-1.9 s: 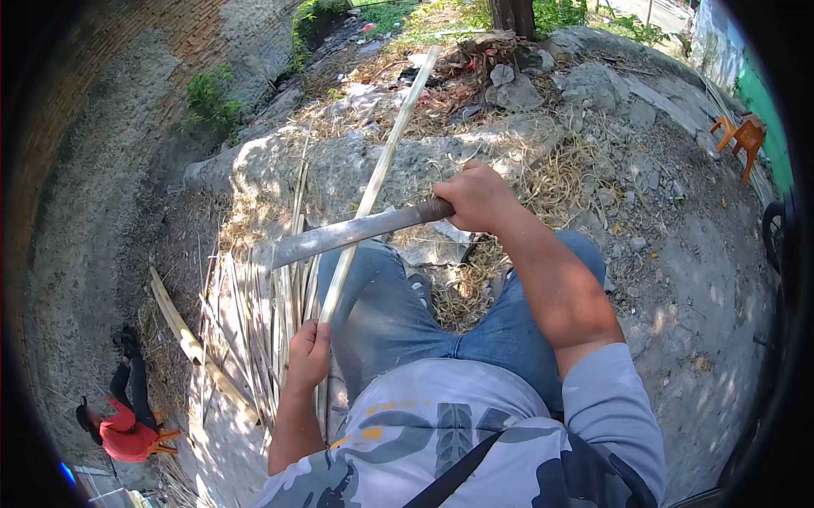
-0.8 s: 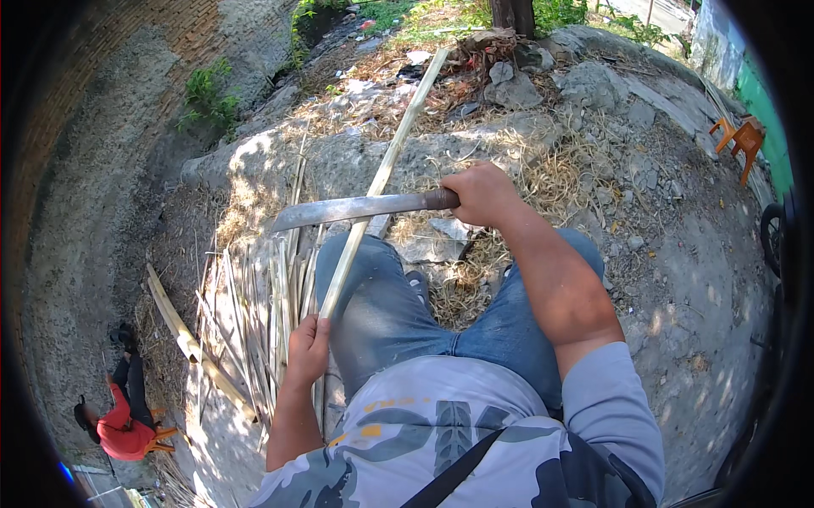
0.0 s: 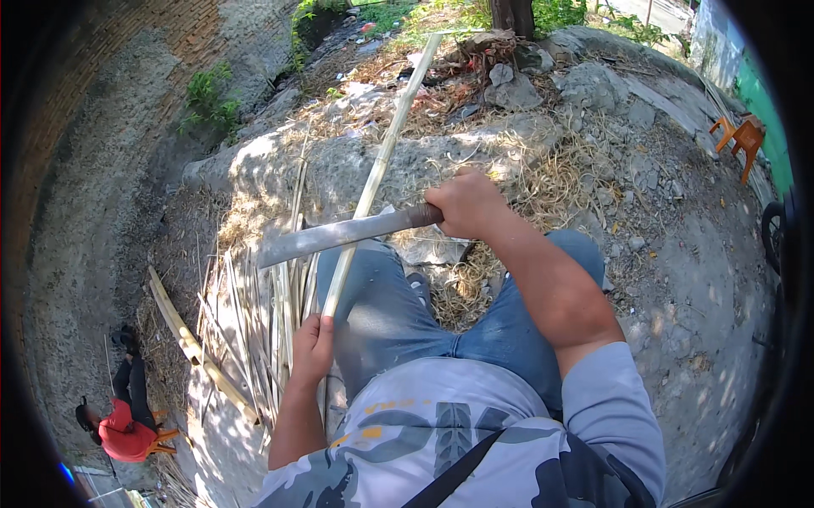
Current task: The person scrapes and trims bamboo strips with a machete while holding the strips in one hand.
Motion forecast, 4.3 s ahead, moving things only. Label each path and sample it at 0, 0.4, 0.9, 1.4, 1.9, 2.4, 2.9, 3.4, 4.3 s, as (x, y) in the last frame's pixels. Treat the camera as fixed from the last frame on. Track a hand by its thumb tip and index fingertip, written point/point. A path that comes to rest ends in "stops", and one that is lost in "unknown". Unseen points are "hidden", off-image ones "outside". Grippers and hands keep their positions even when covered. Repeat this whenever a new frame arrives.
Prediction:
machete with brown handle: (352, 231) (380, 158) (364, 199) (363, 187) (371, 186) (368, 201) (367, 195) (383, 156) (349, 228)
long pale bamboo strip: (369, 194) (360, 194) (372, 183) (367, 186) (372, 193) (373, 200) (378, 193) (373, 191) (385, 181)
left hand: (326, 317)/(330, 328) (317, 328)/(321, 344) (319, 322)/(323, 335) (326, 320)/(331, 332) (321, 322)/(326, 331) (330, 324)/(331, 336) (331, 320)/(335, 329) (317, 326)/(319, 337) (330, 310)/(338, 322)
right hand: (444, 218)/(440, 211) (473, 186)/(475, 177) (467, 193)/(466, 185) (458, 203)/(456, 190) (465, 199)/(461, 187) (457, 210)/(453, 201) (458, 205)/(456, 193) (477, 186)/(475, 174) (446, 213)/(445, 204)

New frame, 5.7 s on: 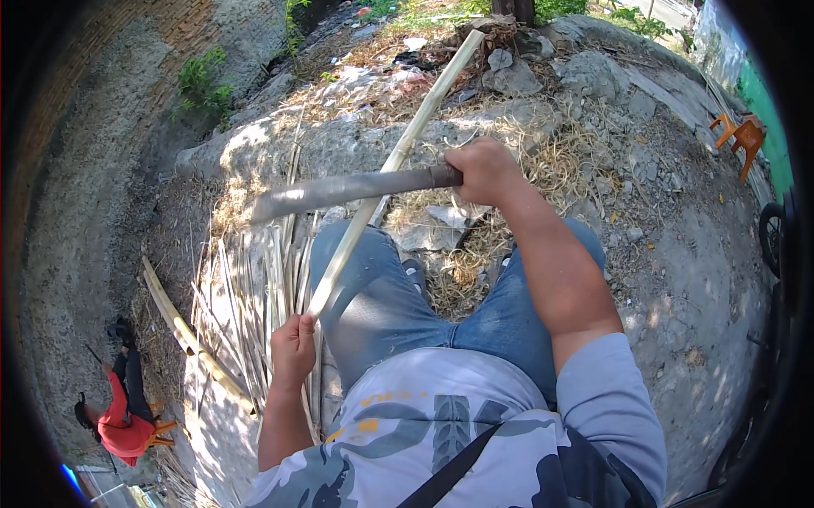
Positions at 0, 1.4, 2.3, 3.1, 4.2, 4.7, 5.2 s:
machete with brown handle: (356, 187) (381, 126) (348, 213) (355, 229) (479, 131) (484, 91) (556, 64)
long pale bamboo strip: (383, 182) (381, 174) (381, 175) (381, 221) (417, 206) (384, 221) (377, 231)
left hand: (309, 315)/(310, 329) (309, 315)/(311, 335) (310, 308)/(317, 326) (292, 345)/(294, 361) (313, 335)/(313, 348) (299, 352)/(302, 367) (290, 360)/(293, 376)
right hand: (456, 184)/(455, 171) (470, 168)/(469, 159) (443, 201)/(440, 191) (454, 192)/(451, 183) (556, 204)/(562, 193) (565, 158)/(570, 146) (599, 144)/(606, 137)

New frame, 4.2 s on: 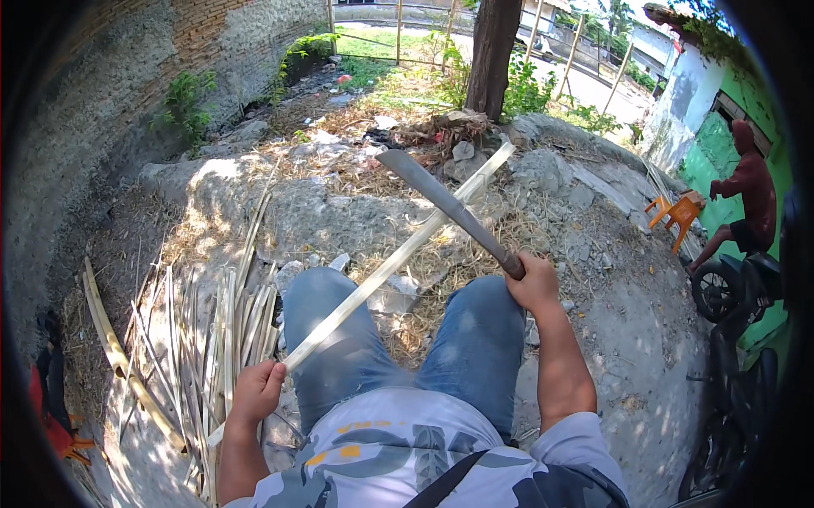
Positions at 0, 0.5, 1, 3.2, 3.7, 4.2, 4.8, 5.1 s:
machete with brown handle: (454, 208) (463, 177) (522, 161) hidden (492, 143) (381, 180) (333, 258) (316, 284)
long pale bamboo strip: (394, 263) (364, 271) (353, 280) (358, 281) (373, 231) (383, 234) (370, 237) (359, 241)
left hand: (283, 365)/(279, 380) (266, 381)/(264, 398) (253, 389)/(252, 406) (307, 347)/(298, 359) (327, 325)/(318, 334) (318, 327)/(308, 340) (312, 328)/(301, 349) (311, 335)/(301, 356)
right hand: (509, 272)/(514, 263) (519, 236)/(524, 227) (547, 227)/(553, 222) unknown

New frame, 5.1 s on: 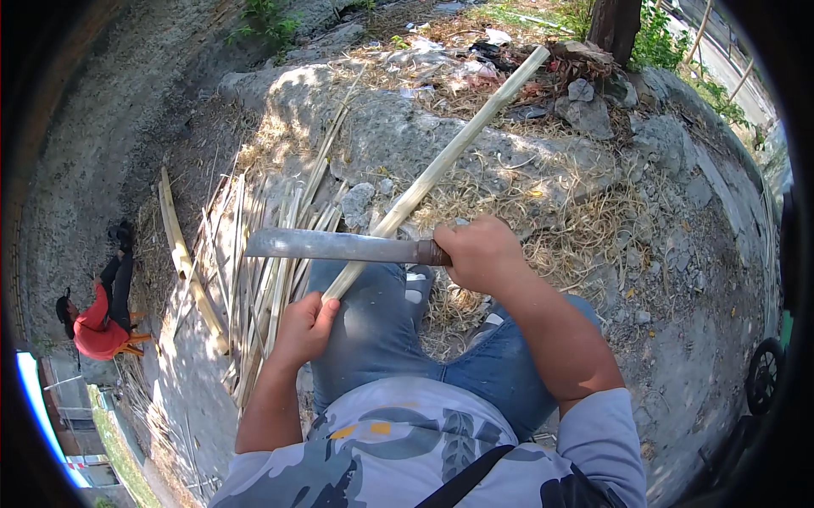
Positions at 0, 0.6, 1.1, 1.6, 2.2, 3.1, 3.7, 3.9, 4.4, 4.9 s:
machete with brown handle: (347, 246) (380, 211) (442, 121) (412, 168) (370, 215) (374, 192) (430, 135) (359, 221) (394, 174) (420, 141)
long pale bamboo strip: (415, 194) (424, 198) (411, 190) (409, 191) (404, 191) (396, 181) (399, 185) stops
left hand: (336, 300)/(324, 318) (345, 288)/(331, 302) (340, 287)/(330, 300) (337, 286)/(327, 301) stops
right hand: (453, 256)/(452, 246) (466, 249)/(472, 236) (499, 200)/(513, 186) (493, 215)/(504, 202) (444, 245)/(464, 225) (444, 231)/(475, 217) (481, 196)/(510, 194) (432, 247)/(459, 228) (465, 217)/(496, 207) (477, 197)/(509, 197)

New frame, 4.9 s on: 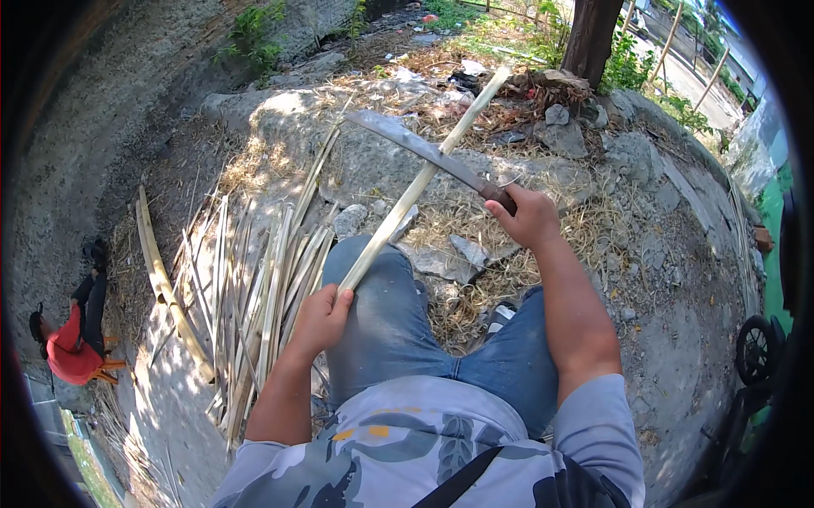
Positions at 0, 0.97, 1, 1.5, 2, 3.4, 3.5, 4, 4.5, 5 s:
machete with brown handle: (432, 155) (374, 230) (371, 234) (411, 173) (429, 160) (391, 196) (373, 224) (399, 184) (417, 166) (382, 222)
right hand: (486, 205)/(511, 205) (453, 241)/(475, 223) (448, 246)/(469, 227) (475, 214)/(498, 209) (482, 207)/(506, 209) (462, 233)/(488, 220) (449, 251)/(472, 233) (468, 224)/(493, 213) (480, 215)/(504, 206) (460, 238)/(479, 213)

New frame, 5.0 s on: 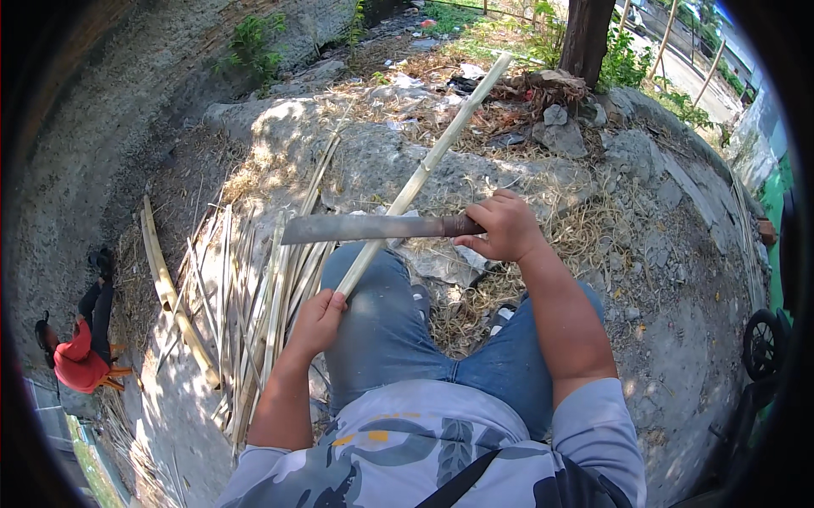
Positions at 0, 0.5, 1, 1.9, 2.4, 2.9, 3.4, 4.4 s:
machete with brown handle: (380, 227) (383, 217) (441, 157) (412, 181) (444, 149) (375, 234) (431, 158) (407, 184)
right hand: (457, 242)/(476, 217) (456, 239)/(478, 221) (491, 202)/(515, 205) (477, 216)/(502, 208) (495, 202)/(517, 202) (449, 253)/(464, 229) (484, 207)/(505, 206) (468, 223)/(491, 218)

